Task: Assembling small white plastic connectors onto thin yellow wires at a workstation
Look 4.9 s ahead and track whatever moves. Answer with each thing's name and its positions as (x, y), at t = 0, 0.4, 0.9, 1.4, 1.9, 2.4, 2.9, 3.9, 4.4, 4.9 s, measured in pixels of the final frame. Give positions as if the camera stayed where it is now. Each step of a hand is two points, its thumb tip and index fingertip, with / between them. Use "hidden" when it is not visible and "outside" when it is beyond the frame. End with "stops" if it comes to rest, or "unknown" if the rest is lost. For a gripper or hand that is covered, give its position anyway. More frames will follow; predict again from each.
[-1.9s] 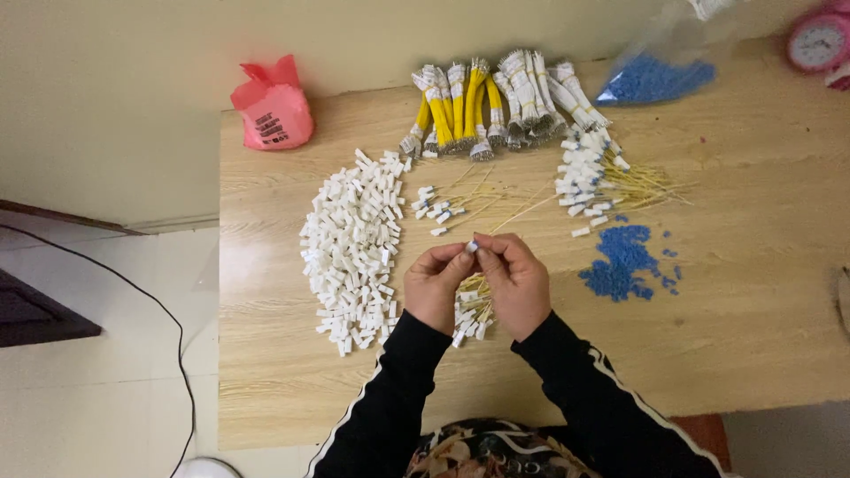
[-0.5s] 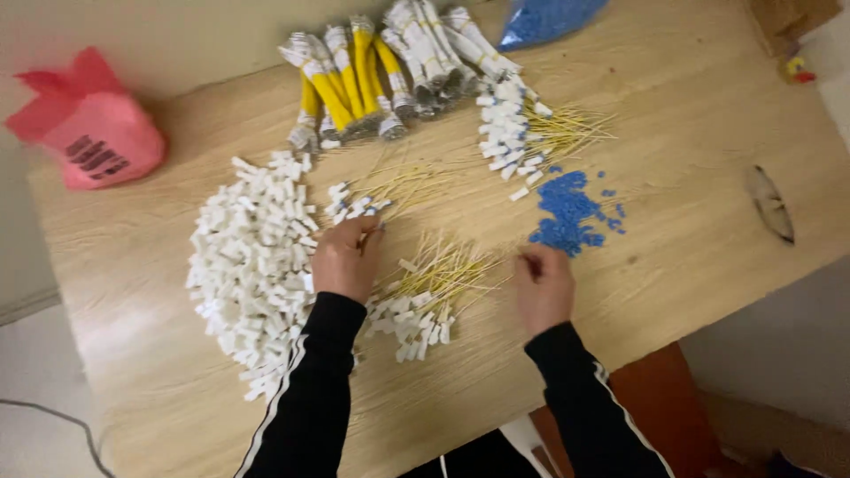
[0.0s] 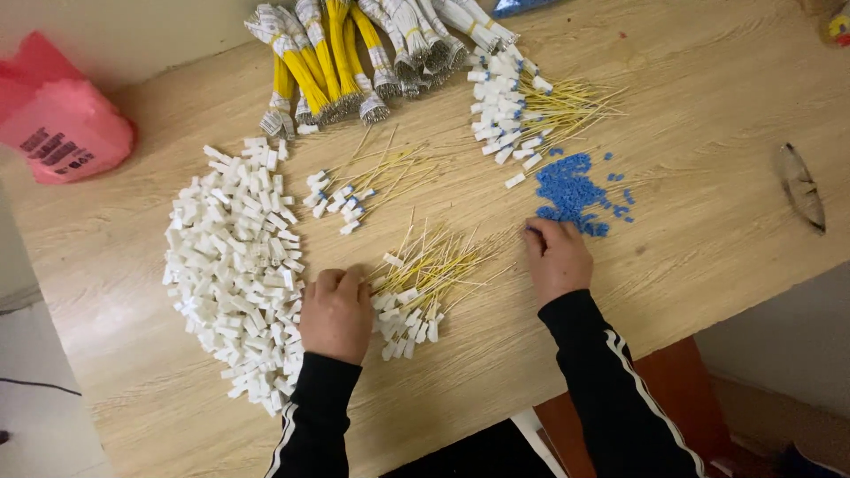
yellow wire with white connector: hidden (357, 284) (374, 294) (376, 315) (382, 310) (384, 299) (338, 234) (355, 234) stops
yellow wire with white connector: (394, 260) (394, 260) (394, 260) (394, 260) (394, 260) (394, 260) (401, 265) (417, 277) (412, 316) (394, 296)
small blue plastic clip: hidden hidden (430, 290) (377, 309) (382, 302) (386, 294) (341, 234) hidden hidden hidden
left hand: (364, 285)/(362, 273) (363, 290)/(355, 279) (366, 309)/(367, 282) (378, 327)/(374, 301) (387, 322)/(380, 296) (381, 308)/(380, 286) (330, 245)/(330, 226) (417, 283)/(419, 267) (417, 320)/(411, 315) (379, 291)/(379, 293)
right hand: (526, 235)/(530, 225) (539, 226)/(541, 220) (430, 301)/(433, 286) (381, 311)/(378, 303) (389, 303)/(386, 293) (399, 305)/(386, 291) (403, 278)/(379, 263) (556, 255)/(563, 247) (564, 256)/(574, 249) (563, 255)/(569, 260)

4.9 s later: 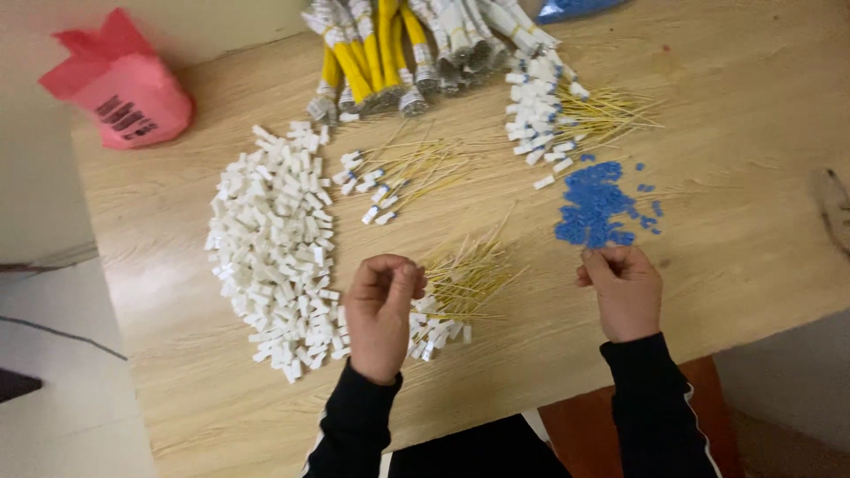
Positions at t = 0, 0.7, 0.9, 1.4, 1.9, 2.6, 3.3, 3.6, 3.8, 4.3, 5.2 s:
yellow wire with white connector: (420, 272) (399, 263) (398, 262) (403, 261) (403, 257) (407, 255) (409, 251) (409, 246) (414, 242) (382, 212) hidden
small blue plastic clip: hidden (435, 255) (435, 255) (439, 252) (428, 253) (410, 249) (414, 248) (414, 246) (419, 242) hidden hidden
left hand: (407, 264)/(407, 266) (389, 273)/(389, 263) (387, 272)/(388, 262) (398, 271)/(396, 253) (396, 264)/(396, 248) (401, 265)/(410, 249) (396, 256)/(406, 242) (393, 253)/(404, 240) (402, 249)/(410, 236) (373, 220)/(351, 198) (391, 274)/(385, 263)
right hand: (586, 254)/(592, 259) (439, 259)/(430, 246) (440, 258)/(429, 246) (441, 257)/(431, 241) (433, 255)/(427, 249) (423, 249)/(417, 244) (421, 255)/(413, 244) (425, 258)/(419, 248) (415, 261)/(412, 242) (565, 258)/(574, 248) (599, 246)/(605, 249)

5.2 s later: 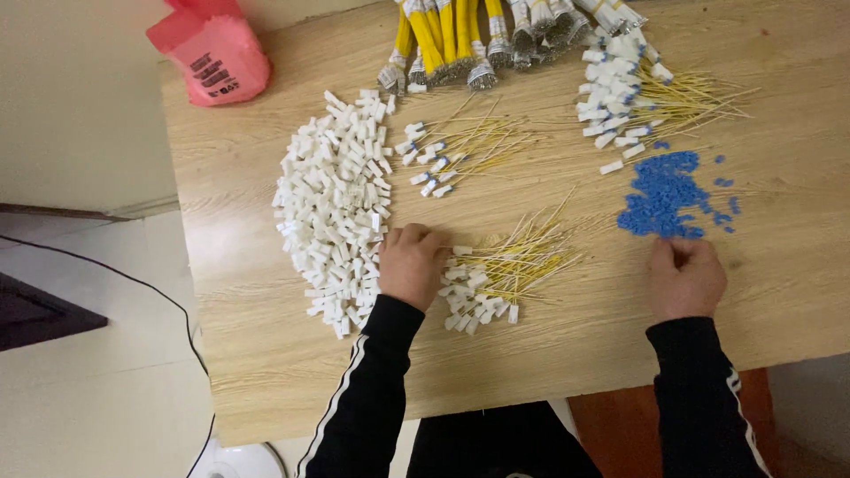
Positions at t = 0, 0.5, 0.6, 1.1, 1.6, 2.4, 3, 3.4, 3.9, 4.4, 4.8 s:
yellow wire with white connector: (462, 250) (472, 250) (475, 246) (476, 241) (479, 226) hidden hidden hidden hidden hidden hidden
yellow wire with white connector: hidden hidden hidden hidden hidden (421, 248) (424, 232) (446, 235) (467, 228) stops
small blue plastic clip: hidden (566, 231) (535, 237) (484, 233) (482, 219) hidden hidden hidden hidden hidden hidden
left hand: (445, 248)/(441, 238) (470, 255)/(469, 246) (472, 253)/(475, 242) (474, 250)/(476, 234) (471, 233)/(475, 220) (418, 242)/(418, 229) (427, 243)/(424, 226) (437, 235)/(442, 228) (470, 237)/(464, 216) stops
right hand: (664, 242)/(670, 247) (576, 240)/(567, 227) (544, 244)/(542, 232) (493, 233)/(491, 225) (496, 232)/(485, 217) (690, 275)/(692, 257) (732, 239)/(743, 239) (739, 233)/(734, 242) (480, 222)/(487, 210) (482, 223)/(479, 211) (491, 228)/(482, 210)

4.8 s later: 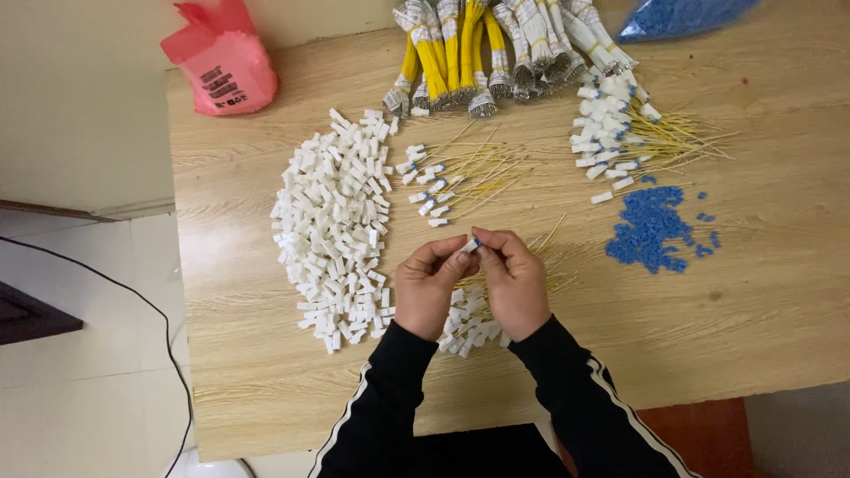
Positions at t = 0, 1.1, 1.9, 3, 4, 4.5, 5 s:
yellow wire with white connector: hidden hidden hidden (453, 273) (481, 252) (462, 251) (466, 252)
small blue plastic clip: hidden hidden hidden hidden (505, 243) (496, 253) (496, 258)
left hand: (466, 256)/(463, 237) (477, 255)/(474, 236) (470, 240)/(467, 225) (442, 271)/(443, 258) (482, 262)/(480, 246) (462, 259)/(461, 247) (467, 259)/(466, 247)
right hand: (488, 249)/(480, 231) (491, 242)/(491, 232) (477, 239)/(472, 227) (666, 262)/(680, 263) (512, 243)/(508, 245) (501, 259)/(496, 247) (501, 263)/(498, 251)

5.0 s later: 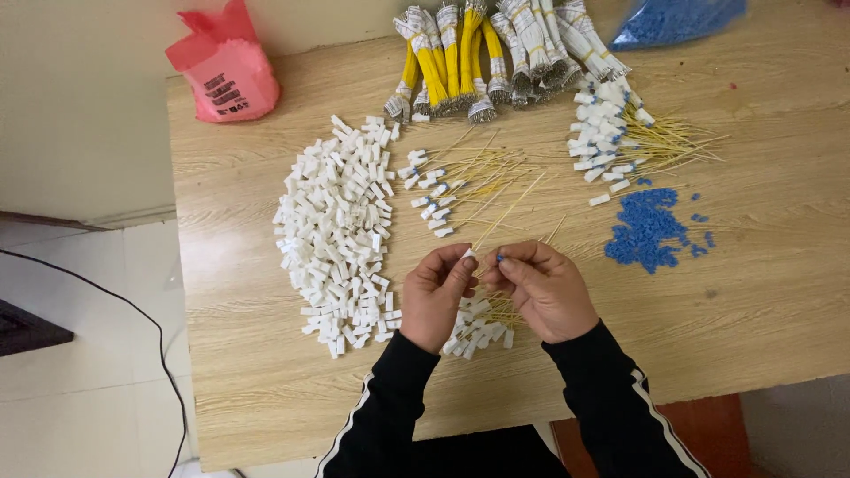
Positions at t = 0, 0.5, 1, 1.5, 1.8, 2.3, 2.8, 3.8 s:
yellow wire with white connector: (469, 254) (474, 251) (476, 257) (477, 253) (480, 252) (480, 239) hidden hidden
yellow wire with white connector: hidden hidden hidden hidden hidden hidden (457, 276) (471, 260)
small blue plastic clip: (499, 259) (505, 252) (487, 252) (486, 246) (488, 245) (484, 238) hidden hidden
left hand: (471, 260)/(469, 249) (469, 258)/(470, 245) (479, 267)/(476, 248) (478, 262)/(477, 244) (478, 261)/(478, 244) (479, 241)/(478, 233) (454, 281)/(456, 267) (473, 265)/(469, 253)
right hand: (504, 264)/(502, 252) (506, 259)/(504, 238) (492, 257)/(491, 244) (489, 254)/(489, 240) (493, 252)/(488, 245) (495, 243)/(488, 234) (657, 285)/(666, 272) (641, 268)/(646, 274)

